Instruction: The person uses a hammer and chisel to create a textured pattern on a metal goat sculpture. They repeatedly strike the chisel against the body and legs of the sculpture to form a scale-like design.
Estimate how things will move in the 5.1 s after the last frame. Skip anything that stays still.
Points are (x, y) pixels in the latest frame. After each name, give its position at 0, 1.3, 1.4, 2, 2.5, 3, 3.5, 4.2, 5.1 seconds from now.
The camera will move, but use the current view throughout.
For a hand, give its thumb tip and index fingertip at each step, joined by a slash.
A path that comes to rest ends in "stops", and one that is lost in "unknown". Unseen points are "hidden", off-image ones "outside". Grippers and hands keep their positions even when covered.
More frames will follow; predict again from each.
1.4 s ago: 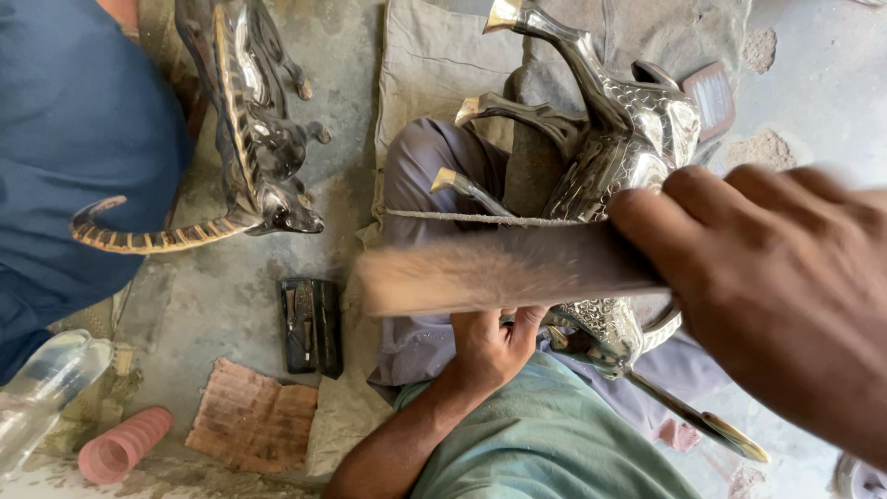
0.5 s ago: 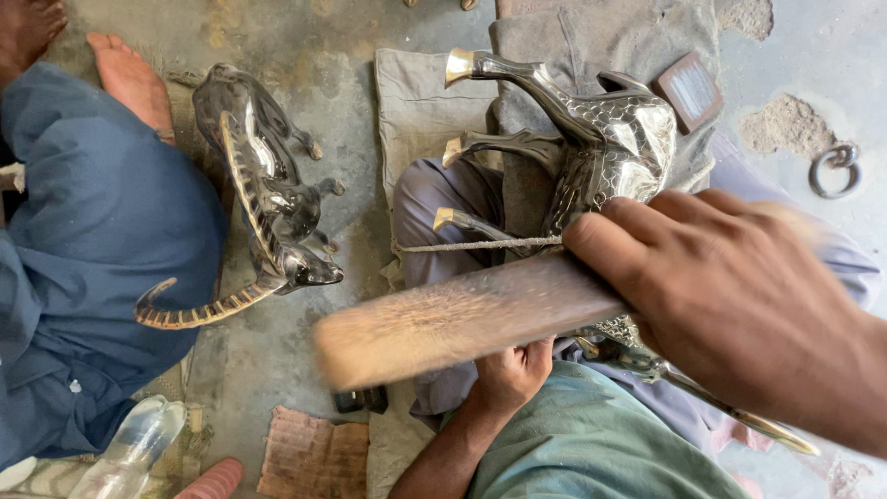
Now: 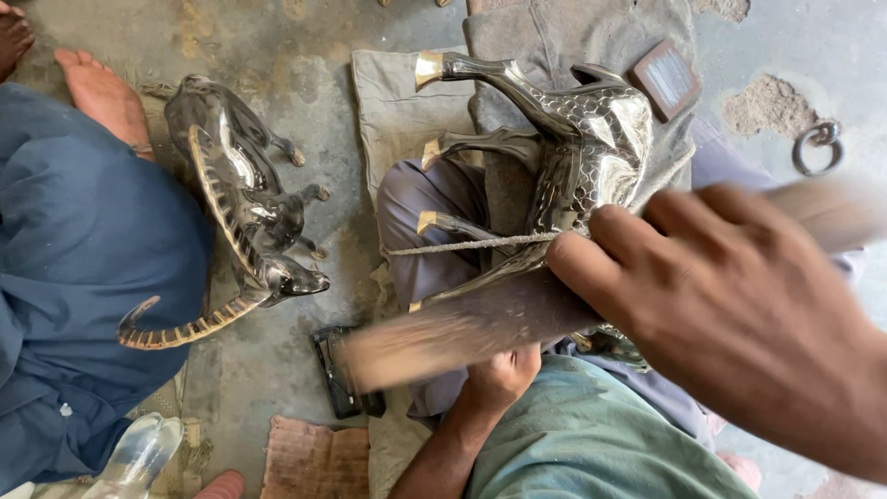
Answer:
wooden mallet stick: (596, 288) (581, 280) (572, 272) (598, 266) (570, 263) (648, 293) (824, 307) (808, 330) (709, 255)
small chisel: hidden hidden hidden hidden hidden hidden (476, 308) (495, 294) hidden
left hand: (528, 319)/(529, 310) (524, 314)/(512, 302) (541, 311)/(519, 287) (548, 312)/(537, 299) (542, 311)/(542, 303) (507, 331)/(496, 317) (514, 308)/(496, 300) (534, 296)/(500, 275) (568, 299)/(554, 271)
right hand: (642, 290)/(618, 252) (653, 282)/(612, 221) (632, 261)/(590, 210) (659, 258)/(626, 226) (673, 271)/(631, 204) (722, 271)/(711, 218) (786, 265)/(796, 266) (795, 258)/(790, 264) (774, 278)/(756, 209)

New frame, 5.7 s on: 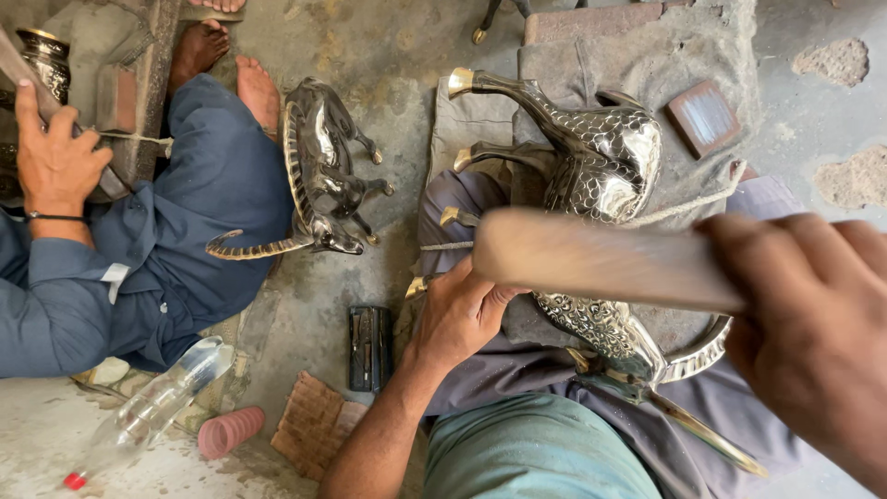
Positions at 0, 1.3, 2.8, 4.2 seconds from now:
wooden mallet stick: (658, 266) (737, 339) (803, 233) hidden
small chisel: hidden (550, 317) (541, 285) (491, 256)
left hand: (521, 284)/(514, 254) (523, 302)/(548, 297) (532, 290)/(544, 267) (518, 268)/(508, 259)
right hand: (729, 312)/(706, 229) (748, 316)/(750, 258) (764, 295)/(742, 248) unknown

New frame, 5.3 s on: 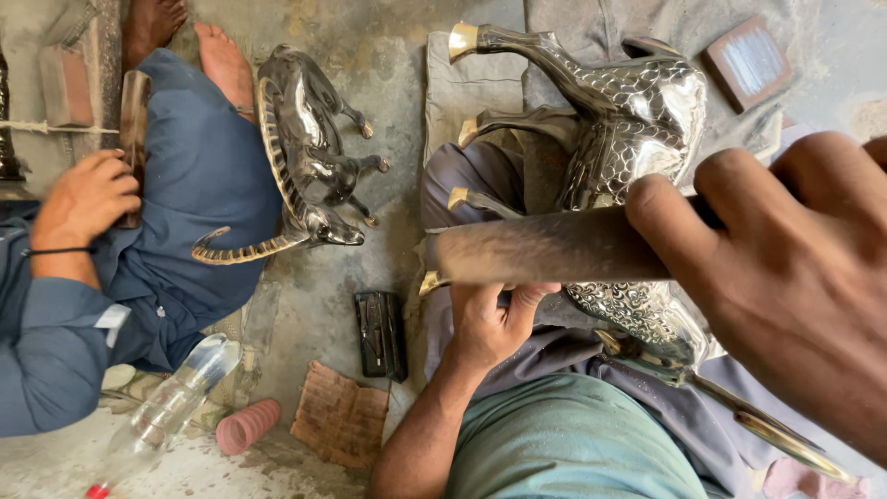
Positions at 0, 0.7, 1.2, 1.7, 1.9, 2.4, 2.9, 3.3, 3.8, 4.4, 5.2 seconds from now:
wooden mallet stick: (617, 243) (602, 276) (588, 274) (681, 262) outside (684, 370) outside (851, 276) (884, 288) (811, 296) (776, 316)
small chisel: hidden hidden hidden hidden (492, 279) (516, 234) (733, 235) (758, 271) (754, 270) (741, 268) (752, 276)
left hand: (542, 284)/(543, 272) (530, 288)/(527, 275) (528, 293)/(533, 279) (528, 292)/(516, 278) (528, 286)/(510, 268) (557, 251)/(532, 225) (750, 270)/(741, 227) (762, 299)/(770, 253) (754, 297)/(764, 256) (749, 296)/(749, 257) (756, 307)/(760, 264)
right hand: (681, 250)/(643, 190) (685, 280)/(655, 206) (701, 292)/(660, 206) (806, 274)/(799, 197) (817, 336)/(851, 298) (698, 464)/(691, 398) (849, 339)/outside (826, 342)/(871, 306) (823, 360)/(856, 322) (822, 364)/(853, 321) (819, 383)/(854, 342)

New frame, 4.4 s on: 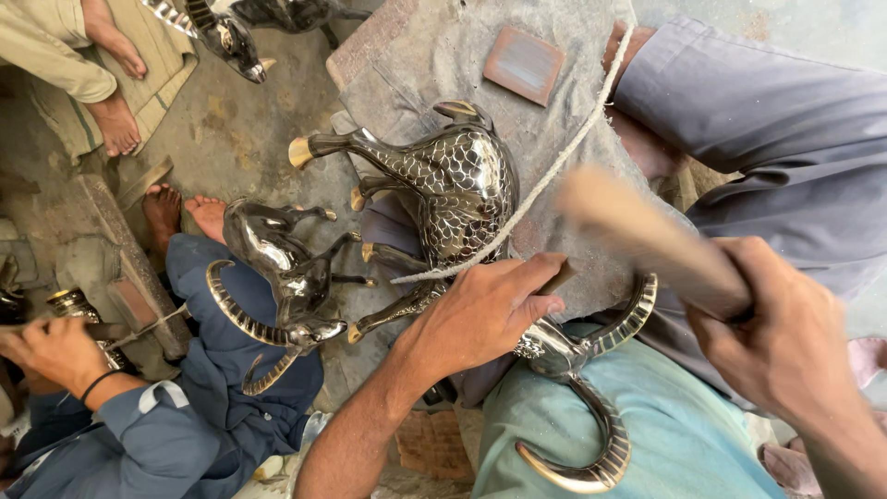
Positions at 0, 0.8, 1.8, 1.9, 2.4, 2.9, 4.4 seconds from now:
wooden mallet stick: (665, 249) (643, 280) (692, 186) (611, 255) (613, 252) (617, 249) (610, 265)
small chisel: (553, 280) (556, 289) (547, 269) (543, 273) hidden hidden (535, 284)
left hand: (562, 306)/(562, 263) (563, 317)/(563, 273) (559, 295)/(548, 260) (557, 294)/(543, 265) (557, 293)/(545, 257) (555, 289)/(549, 253) (550, 300)/(539, 268)
right hand: (695, 311)/(708, 260) (697, 329)/(715, 279) (679, 296)/(698, 228) (683, 305)/(692, 238) (690, 295)/(696, 234) (691, 293)/(696, 235) (703, 306)/(705, 245)

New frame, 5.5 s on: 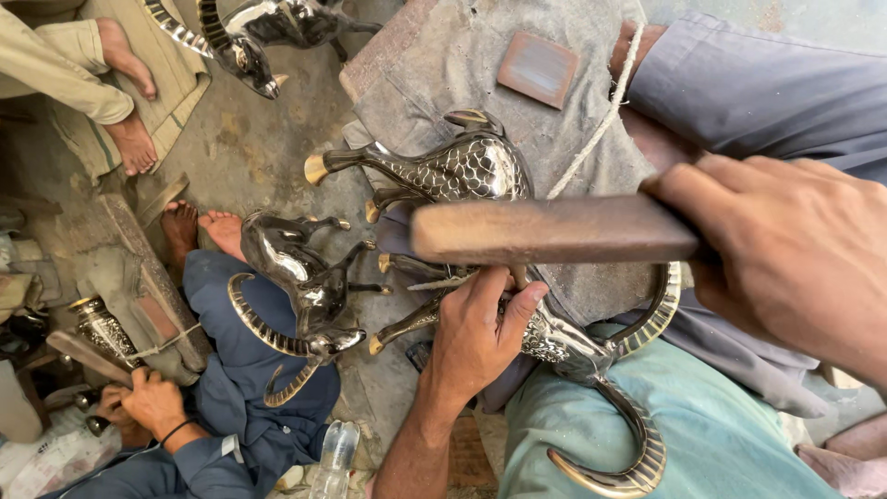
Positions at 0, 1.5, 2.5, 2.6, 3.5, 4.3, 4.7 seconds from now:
wooden mallet stick: (575, 230) (563, 186) (647, 253) (701, 215) (833, 200) (590, 277) (803, 309)
small chisel: (520, 277) (511, 267) (520, 291) (459, 313) (455, 334) (477, 317) (421, 357)
left hand: (543, 286)/(521, 275) (529, 287)/(512, 277) (529, 306)/(509, 295) (486, 320)/(477, 315) (481, 331)/(453, 318) (504, 320)/(490, 318) (444, 348)/(423, 340)
right hand: (671, 261)/(663, 186) (675, 246)/(663, 188) (766, 278)/(746, 226) (779, 271)/(781, 221) (774, 255)/(814, 233) (708, 277)/(672, 238) (787, 325)/(821, 305)

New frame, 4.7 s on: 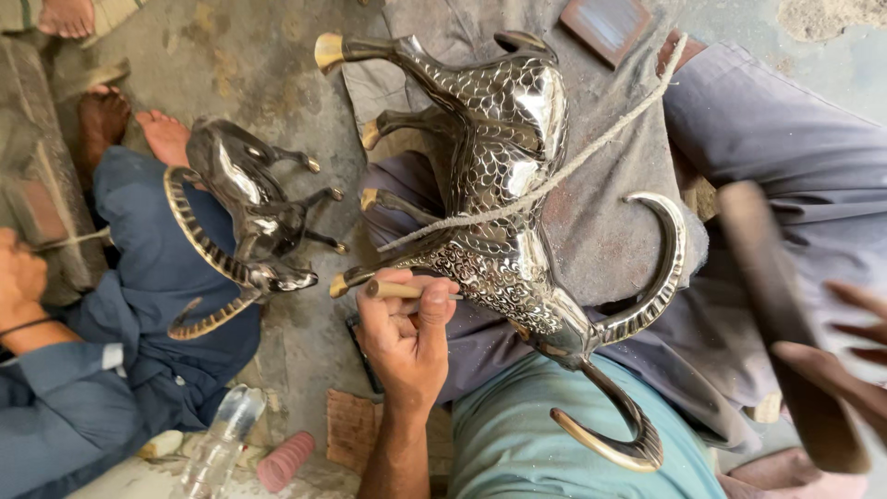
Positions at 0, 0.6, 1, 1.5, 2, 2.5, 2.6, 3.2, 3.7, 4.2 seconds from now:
wooden mallet stick: (790, 326) (624, 357) (624, 357) (624, 357) (725, 350) (830, 262) (706, 292) (815, 329) (793, 303) (758, 284)
small chisel: (409, 291) (414, 299) (407, 300) (435, 290) (599, 254) (622, 256) (635, 262) (644, 290) (629, 260) (633, 262)
left hand: (440, 286)/(415, 274) (445, 297)/(414, 281) (440, 297)/(408, 283) (471, 290)/(448, 268) (610, 290)/(610, 226) (615, 289)/(619, 244) (615, 288)/(630, 252) (616, 300)/(639, 278) (626, 293)/(639, 240) (624, 292)/(630, 252)
right hand: (758, 345)/(790, 332) (731, 401)/(756, 382) (723, 373)/(743, 346) (647, 305)/(673, 262) (729, 344)/(723, 283) (741, 345)/(775, 313) (739, 358)/(763, 309) (710, 383)/(737, 351) (735, 350)/(781, 320) (763, 336)/(779, 291)

